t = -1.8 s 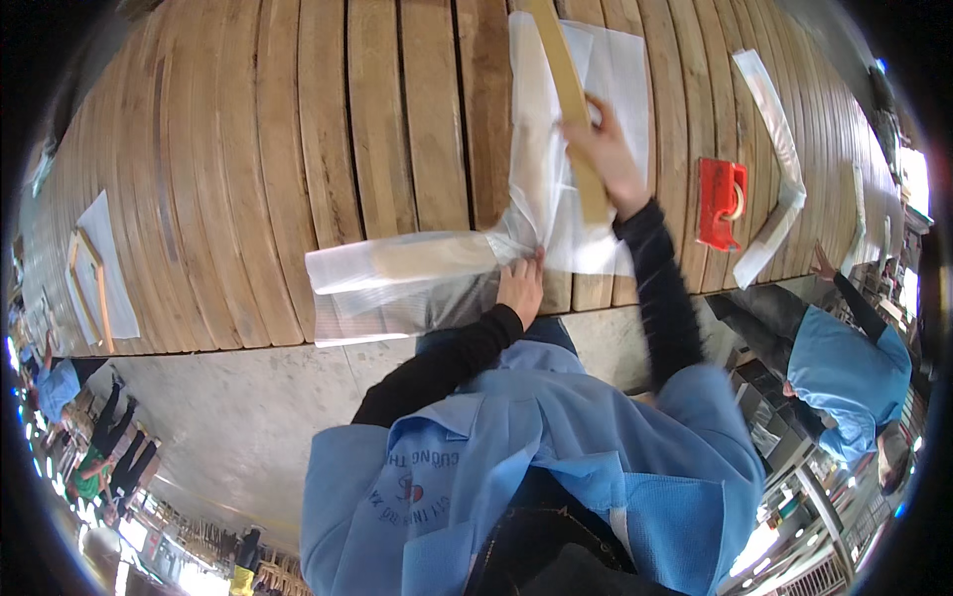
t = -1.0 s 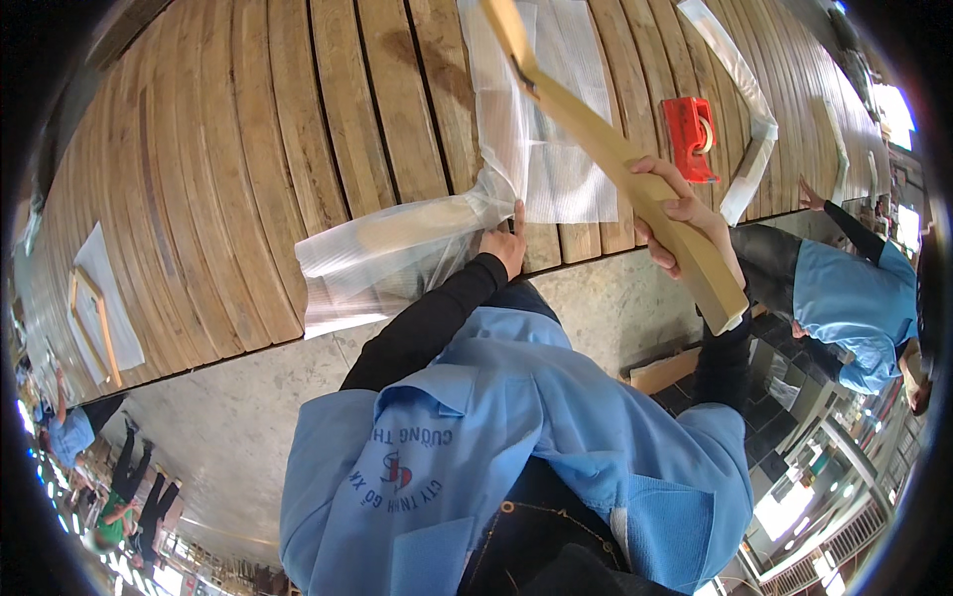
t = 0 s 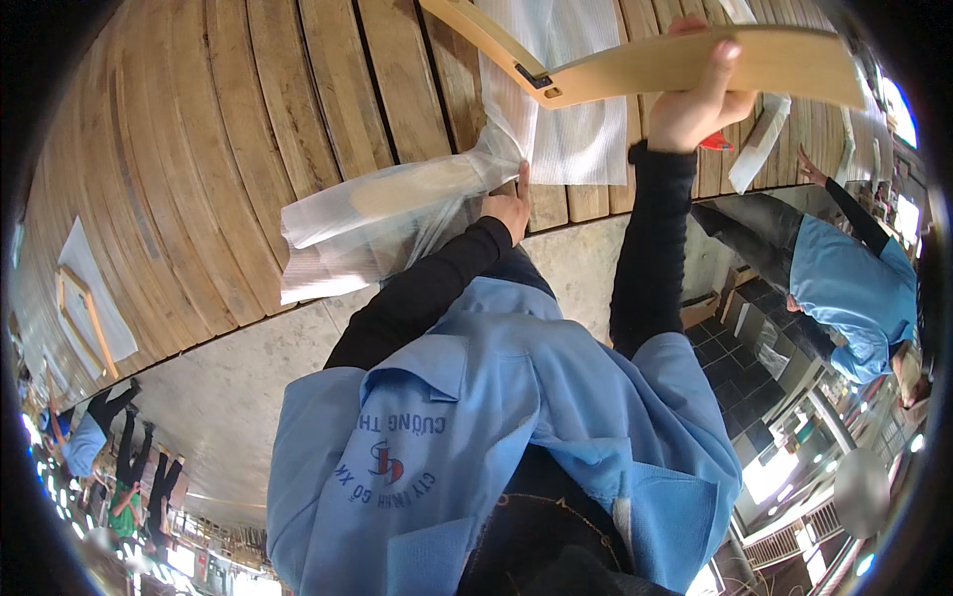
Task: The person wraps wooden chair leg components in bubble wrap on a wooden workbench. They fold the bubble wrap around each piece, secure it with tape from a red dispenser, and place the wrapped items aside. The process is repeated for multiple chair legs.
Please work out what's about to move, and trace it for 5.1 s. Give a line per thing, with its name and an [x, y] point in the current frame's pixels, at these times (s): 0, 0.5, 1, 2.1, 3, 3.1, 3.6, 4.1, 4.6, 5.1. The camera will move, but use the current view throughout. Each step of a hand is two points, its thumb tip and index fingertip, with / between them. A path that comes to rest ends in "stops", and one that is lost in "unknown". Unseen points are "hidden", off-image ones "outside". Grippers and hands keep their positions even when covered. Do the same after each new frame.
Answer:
L-shaped wooden chair leg: [610, 72] [511, 129] [496, 133] [517, 137] [514, 110] [507, 104] [537, 71] [543, 84] [564, 107] [554, 96]
L-shaped wooden chair leg: [410, 191] hidden hidden hidden hidden hidden hidden hidden [494, 207] hidden
small bubble wrap sheet: [380, 226] [380, 226] [380, 226] [414, 166] [333, 210] [321, 214] [515, 304] [467, 307] [512, 248] [459, 228]
left hand: [515, 220]/[519, 163] [518, 226]/[513, 172] [539, 230]/[521, 189] [372, 119]/[383, 120] [427, 184]/[390, 174] [449, 185]/[389, 172] [443, 232]/[405, 217] [549, 233]/[507, 210] [593, 245]/[568, 206] [491, 272]/[488, 235]
right hand: [727, 53]/[741, 26] outside [457, 22]/outside [538, 124]/[543, 105] [453, 200]/[437, 144] [467, 210]/[427, 143] [536, 201]/[483, 192] [519, 201]/[481, 158] [508, 206]/[532, 162] [501, 199]/[503, 161]

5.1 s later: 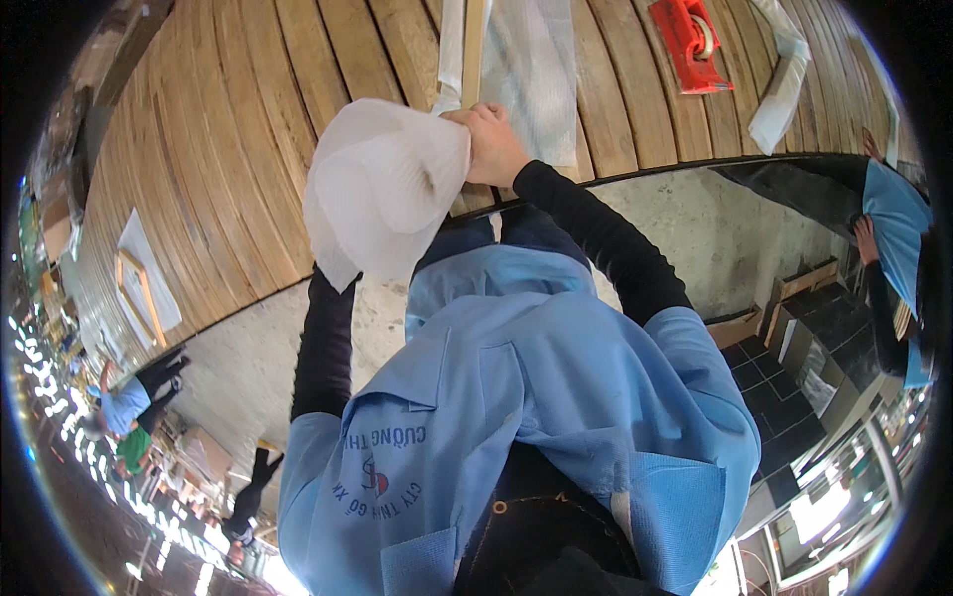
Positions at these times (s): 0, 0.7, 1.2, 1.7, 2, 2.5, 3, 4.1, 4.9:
L-shaped wooden chair leg: [474, 52] [508, 7] [528, 5] outside outside [477, 21] [456, 36] [468, 41] [428, 9]
small bubble wrap sheet: [383, 186] [380, 117] [384, 104] outside outside [263, 92] [306, 101] [345, 103] [297, 119]
large bubble wrap sheet: [529, 74] [529, 74] [529, 74] [529, 74] [529, 74] [512, 67] [522, 72] [527, 78] [452, 8]
left hand: [411, 226]/[426, 196] [475, 127]/[472, 98] [490, 122]/[476, 88] [530, 3]/outside [534, 19]/outside [265, 99]/[266, 76] [292, 106]/[307, 91] [403, 114]/[378, 79] [439, 42]/[435, 27]
right hand: [448, 163]/[441, 124] [716, 71]/[721, 90] [718, 117]/[724, 123] [489, 89]/[511, 90] [532, 52]/[577, 49] [545, 93]/[587, 104] [600, 144]/[590, 147] [565, 99]/[596, 115] [395, 87]/[405, 66]

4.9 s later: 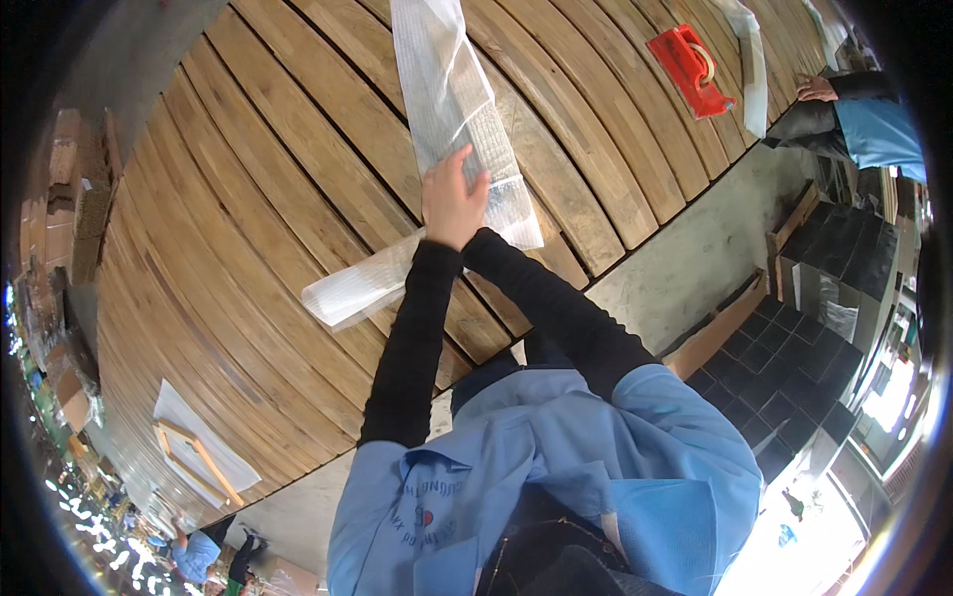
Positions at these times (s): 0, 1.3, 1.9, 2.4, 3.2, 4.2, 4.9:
L-shaped wooden chair leg: [451, 134] [389, 130] [429, 145] [463, 244] [490, 263] [555, 394] [574, 348]
small bubble wrap sheet: [362, 286] [373, 246] [427, 271] hidden hidden [478, 266] [533, 254]
large bubble wrap sheet: [459, 119] [389, 109] [388, 143] [481, 235] [515, 275] [590, 429] [615, 350]
left hand: [479, 170]/[463, 151] [445, 261]/[448, 180] [518, 239]/[487, 199] [523, 243]/[510, 203] [509, 208]/[528, 220] [558, 366]/[562, 355] [342, 511]/[324, 499]
right hand: [434, 218]/[433, 192] [493, 157]/[465, 119] [519, 208]/[487, 148] [637, 118]/[660, 102] [638, 181]/[627, 182] [561, 329]/[590, 324] [570, 212]/[500, 226]

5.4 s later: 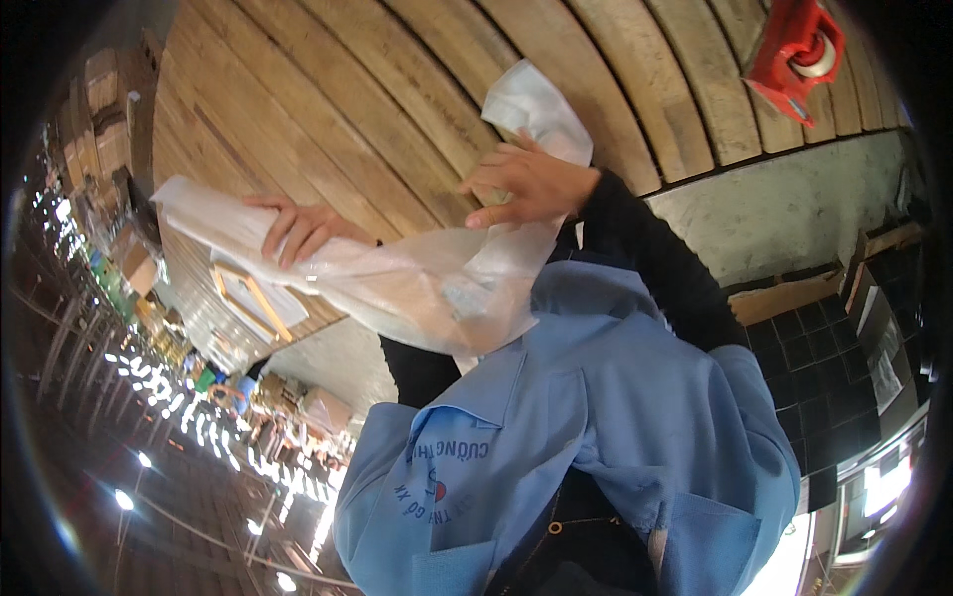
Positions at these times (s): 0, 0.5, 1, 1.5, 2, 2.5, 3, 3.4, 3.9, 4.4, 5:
L-shaped wooden chair leg: [410, 298] [378, 242] [385, 177] [420, 185] [405, 180] [458, 198] [459, 197] [468, 203] [503, 236] [484, 194] outside
small bubble wrap sheet: [536, 116] [511, 115] [495, 74] [520, 72] [528, 77] [546, 84] [543, 80] [543, 82] [548, 76] [547, 81] [541, 38]
large bubble wrap sheet: [380, 276] [375, 220] [393, 164] [419, 182] [423, 179] [458, 218] [453, 217] [466, 219] [470, 229] [464, 201] [365, 17]
left hand: [267, 265]/[245, 228] [273, 186]/[264, 135] [292, 166]/[298, 120] [323, 217]/[340, 174] [418, 245]/[343, 153] [438, 247]/[419, 169] [433, 246]/[419, 167] [446, 250]/[432, 179] [474, 261]/[459, 206] [464, 243]/[444, 163] outside
right hand: [468, 229]/[476, 211] [449, 201]/[443, 192] [393, 164]/[398, 141] [444, 253]/[397, 146] [437, 231]/[394, 125] [842, 96]/[838, 94] [831, 111]/[821, 109] [693, 80]/[679, 75] [485, 201]/[556, 192] [508, 191]/[466, 145] [761, 50]/[824, 126]

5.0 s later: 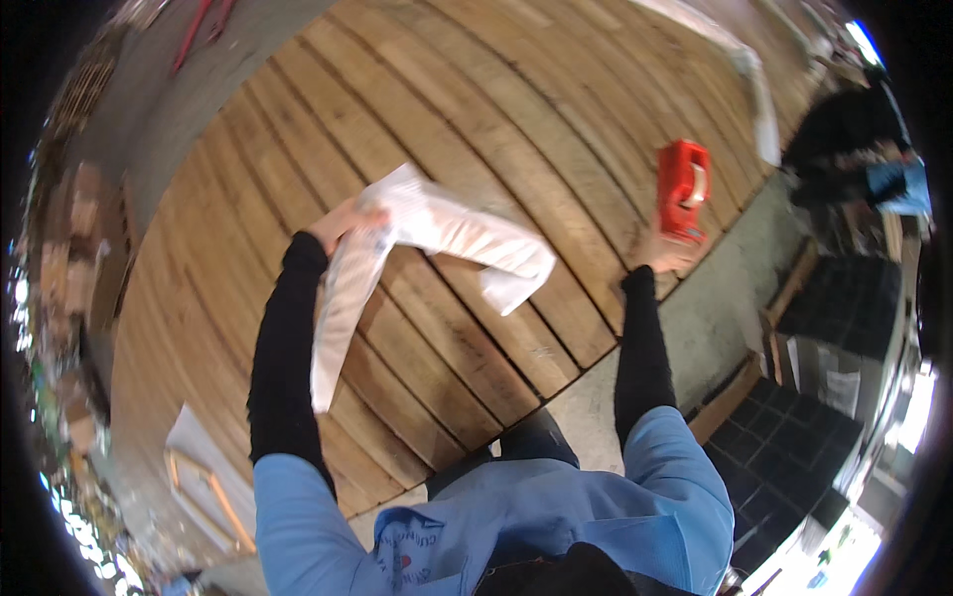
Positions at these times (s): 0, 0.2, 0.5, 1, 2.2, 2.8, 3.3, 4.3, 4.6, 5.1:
L-shaped wooden chair leg: [417, 216] [409, 218] [394, 221] stops
small bubble wrap sheet: [514, 265] [507, 260] [493, 250] stops
large bubble wrap sheet: [372, 246] [371, 246] [365, 290] stops
red tape dispenser: [683, 191] [675, 184] [671, 198] [387, 496] [244, 490] stops
L-shaped wooden chair leg: [185, 498] [185, 498] [185, 498] [185, 498] [185, 498] [183, 492] [137, 480] [156, 449] [153, 465] [153, 465]
L-shaped wooden chair leg: [220, 496] [220, 496] [220, 496] [220, 496] [220, 496] [216, 493] [183, 447] [172, 480] [181, 508] [201, 543]
large bubble wrap sheet: hidden hidden hidden [230, 471] [230, 471] [230, 471] [230, 471] [230, 471] [209, 479] [191, 530]
left hand: [385, 217]/[389, 205] [391, 201]/[373, 195] [286, 224]/[250, 208] [437, 523]/[413, 534] [255, 561]/[246, 563] [213, 502]/[204, 502] [168, 495]/[159, 494] [161, 456]/[154, 443] [213, 500]/[202, 486] [221, 519]/[207, 502]
right hand: [648, 212]/[705, 238] [660, 208]/[696, 221] [673, 230]/[684, 227] [426, 490]/[431, 455] [245, 515]/[255, 508] [229, 506]/[238, 501] [193, 459]/[204, 449] [205, 513]/[208, 500] [212, 538]/[216, 524] [226, 571]/[228, 555]

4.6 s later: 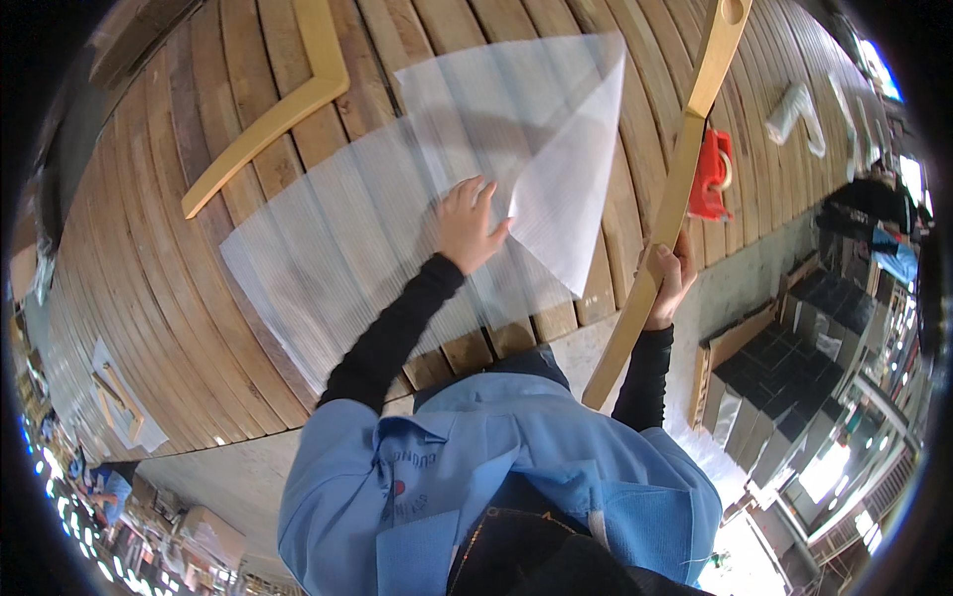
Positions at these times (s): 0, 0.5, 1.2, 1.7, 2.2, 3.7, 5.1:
L-shaped wooden chair leg: [685, 152] [656, 260] [614, 340] [688, 324] [629, 263] [583, 225] [521, 180]
small bubble wrap sheet: [343, 253] [350, 285] [439, 300] [485, 316] [481, 318] [474, 307] [452, 331]
large bubble wrap sheet: [529, 164] [564, 243] stops
left hand: [501, 214]/[487, 177] [458, 276]/[440, 231] [495, 264]/[459, 237] [557, 292]/[534, 255] [591, 311]/[590, 270] [468, 299]/[469, 287] [474, 288]/[475, 250]
right hand: [663, 250]/[667, 222] [654, 348]/[652, 303] [643, 395]/[632, 367] [719, 360]/[700, 343] [705, 274]/[672, 243] [548, 294]/[543, 287] [470, 205]/[456, 188]

